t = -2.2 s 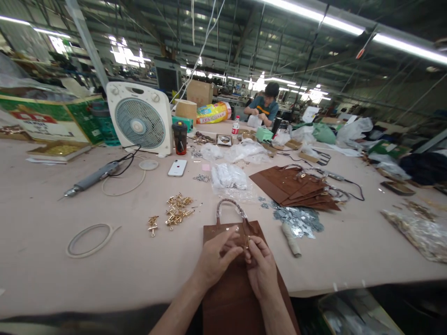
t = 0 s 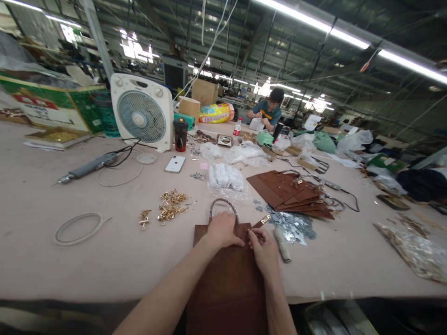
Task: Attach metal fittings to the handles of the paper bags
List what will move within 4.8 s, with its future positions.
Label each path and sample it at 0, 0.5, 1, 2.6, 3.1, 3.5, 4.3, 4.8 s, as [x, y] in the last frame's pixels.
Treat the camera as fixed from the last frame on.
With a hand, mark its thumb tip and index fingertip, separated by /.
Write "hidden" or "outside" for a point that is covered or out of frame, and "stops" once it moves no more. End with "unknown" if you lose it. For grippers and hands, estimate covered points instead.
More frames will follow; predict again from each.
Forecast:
brown bag panel with handle and beige backing: [227, 279] [224, 277] [222, 277] [218, 277] [226, 290] [237, 287] [229, 278] [231, 275]
right hand: [250, 230]/[250, 233] [248, 232]/[249, 233] [244, 232]/[244, 232] [270, 288]/[237, 273] [286, 278]/[256, 256] [273, 248]/[269, 232] [255, 237]/[266, 227] [253, 235]/[265, 222]

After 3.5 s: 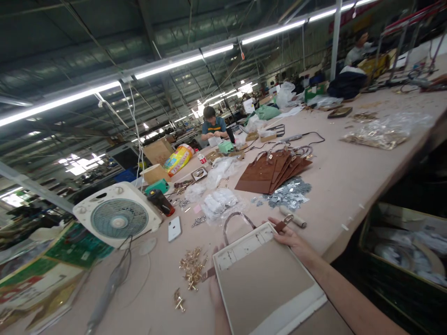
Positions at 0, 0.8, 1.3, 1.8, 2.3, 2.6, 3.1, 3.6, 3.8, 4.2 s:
brown bag panel with handle and beige backing: [269, 288] [264, 286] [266, 282] [266, 280] [259, 259] stops
right hand: [275, 232]/[269, 220] [264, 233]/[269, 216] [263, 232]/[265, 213] [264, 233]/[262, 219] [271, 224]/[276, 208] [296, 195]/[296, 189] [287, 190]/[283, 189] [290, 188]/[290, 188] stops

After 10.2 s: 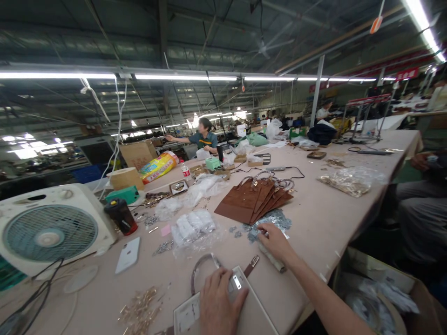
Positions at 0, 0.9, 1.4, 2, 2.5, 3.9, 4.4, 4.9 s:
left hand: [238, 289]/[233, 274] [240, 287]/[232, 273] [242, 286]/[234, 274] [219, 311]/[213, 295] [218, 310]/[213, 294] [211, 303]/[210, 297] [210, 306]/[210, 296] [202, 306]/[210, 298]
right hand: [260, 234]/[256, 231] [269, 225]/[265, 222] [274, 261]/[271, 252] [272, 263]/[272, 253] [257, 287]/[253, 279] [225, 327]/[217, 302] [281, 237]/[278, 233] [267, 232]/[264, 228]

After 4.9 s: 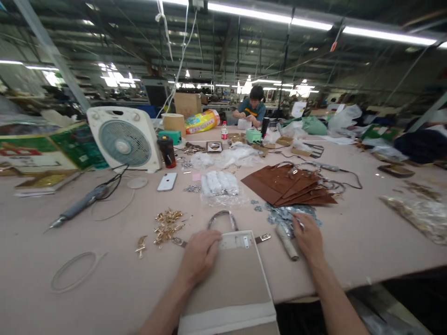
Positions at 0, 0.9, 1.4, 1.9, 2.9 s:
silver backing plate: hidden [310, 227] [306, 235] [274, 235] [219, 246]
left hand: [215, 242]/[222, 241] [213, 243]/[220, 238] [211, 244]/[221, 241] [227, 261]/[224, 238] [215, 249]/[220, 244]
right hand: [291, 219]/[288, 214] [314, 223]/[311, 219] [304, 237]/[307, 236] [277, 237]/[279, 231] [222, 244]/[223, 244]

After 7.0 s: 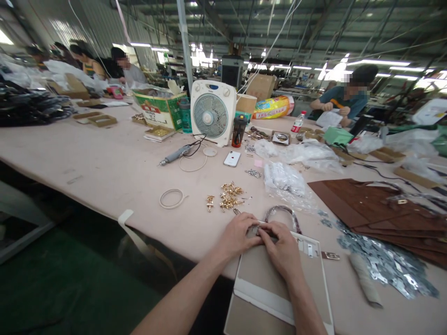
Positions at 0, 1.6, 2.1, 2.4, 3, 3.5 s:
grey wrapped cylindrical tool: [365, 280] hidden hidden hidden [361, 270] [437, 325]

